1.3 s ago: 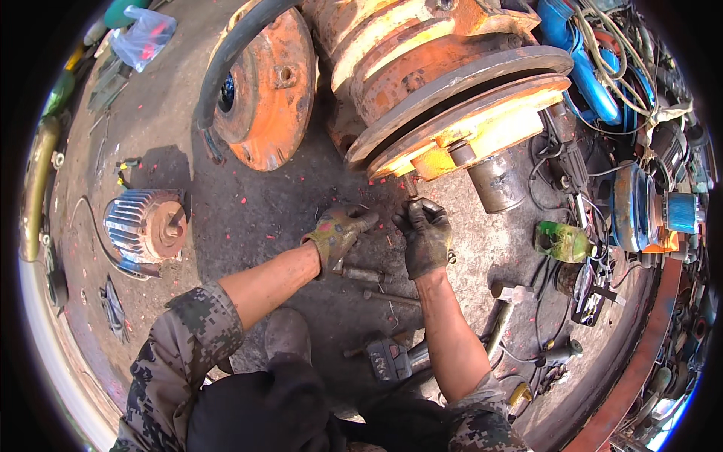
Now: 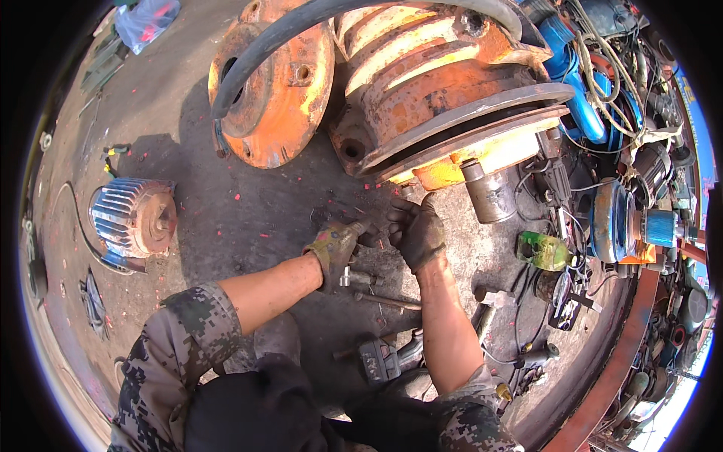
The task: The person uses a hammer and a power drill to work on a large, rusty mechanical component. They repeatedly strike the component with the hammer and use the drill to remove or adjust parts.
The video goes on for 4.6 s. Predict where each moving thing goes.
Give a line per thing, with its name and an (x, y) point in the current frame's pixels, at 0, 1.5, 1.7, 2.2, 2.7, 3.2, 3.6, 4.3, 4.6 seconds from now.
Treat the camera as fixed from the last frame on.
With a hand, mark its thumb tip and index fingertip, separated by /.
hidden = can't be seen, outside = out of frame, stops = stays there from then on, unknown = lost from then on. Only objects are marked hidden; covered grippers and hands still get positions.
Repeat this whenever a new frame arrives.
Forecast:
left hand: (367, 224)/(377, 234) (392, 288)/(382, 292) (398, 290)/(387, 294) (398, 291)/(389, 292) (405, 292)/(396, 293) (404, 292)/(394, 291) (399, 294)/(392, 289) (403, 293)/(395, 294) (403, 294)/(396, 295)
right hand: (419, 195)/(398, 204) (543, 129)/(539, 133) (546, 123)/(537, 133) (535, 123)/(540, 126) (557, 123)/(544, 130) (542, 120)/(535, 130) (537, 122)/(534, 128) (544, 126)/(535, 131) (540, 130)/(534, 135)

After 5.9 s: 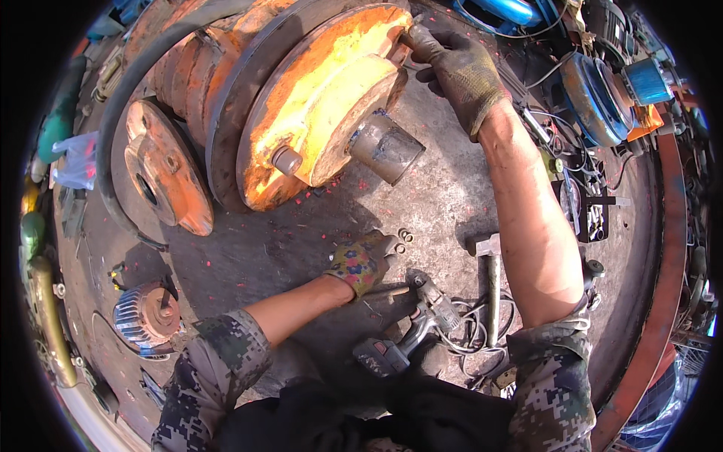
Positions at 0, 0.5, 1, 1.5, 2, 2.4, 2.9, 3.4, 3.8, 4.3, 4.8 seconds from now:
dark socket-head bolt: hidden (345, 245) (393, 246) hidden hidden hidden hidden (352, 263) (351, 254) (370, 255) hidden
rusty socket-head bolt: (408, 37) (461, 193) (418, 244) (412, 251) (453, 120) (414, 46) (405, 41) stops
small metal lock washer: (400, 249) (401, 238) (411, 239) (408, 250) (459, 130) hidden hidden hidden hidden hidden hidden
left hand: (392, 258)/(391, 243) (391, 259)/(396, 247) (391, 240)/(395, 243) (403, 257)/(400, 252) (389, 247)/(394, 260) (378, 259)/(381, 269) (377, 260)/(381, 270) (341, 238)/(358, 253) (339, 232)/(355, 245) (367, 242)/(373, 248) (361, 254)/(369, 238)
right hand: (400, 40)/(413, 50) (472, 195)/(469, 201) (425, 253)/(427, 247) (409, 265)/(409, 248) (451, 136)/(447, 137) (414, 56)/(423, 55) (421, 38)/(417, 59) (440, 109)/(432, 124) (408, 239)/(416, 231) (428, 252)/(432, 232) (403, 111)/(389, 123)

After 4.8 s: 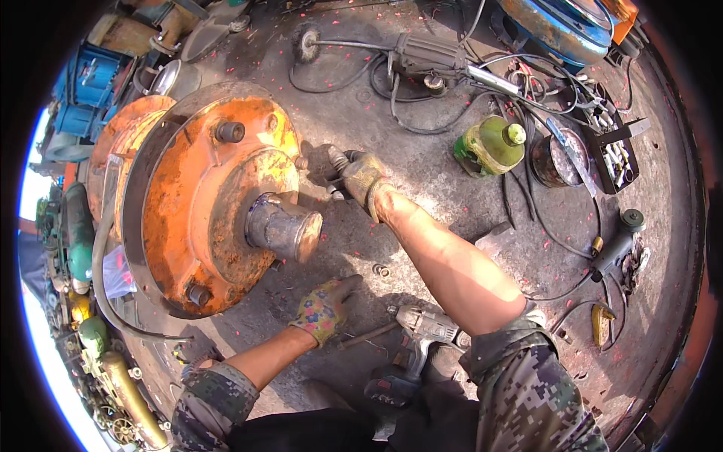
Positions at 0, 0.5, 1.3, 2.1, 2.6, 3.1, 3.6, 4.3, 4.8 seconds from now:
rusty socket-head bolt: (300, 163) (295, 158) (285, 163) (307, 161) (348, 264) (341, 271) (342, 199) (300, 169) (300, 168)
small metal lock washer: (378, 269) (378, 269) hidden hidden (332, 263) (345, 271) (350, 201) (301, 167) (296, 164)
left hand: (346, 299)/(351, 280) (358, 284)/(355, 261) (367, 279)/(365, 265) (336, 273)/(340, 271) (330, 270)/(338, 265) (341, 275)/(344, 270) (333, 291)/(341, 289) (141, 282)/(166, 288) (142, 286)/(166, 293)
right hand: (324, 151)/(322, 166) (294, 169)/(300, 161) (291, 173)/(295, 160) (305, 162)/(312, 158) (355, 270)/(363, 260) (351, 281)/(348, 255) (343, 209)/(345, 205) (299, 180)/(308, 167) (299, 175)/(305, 165)

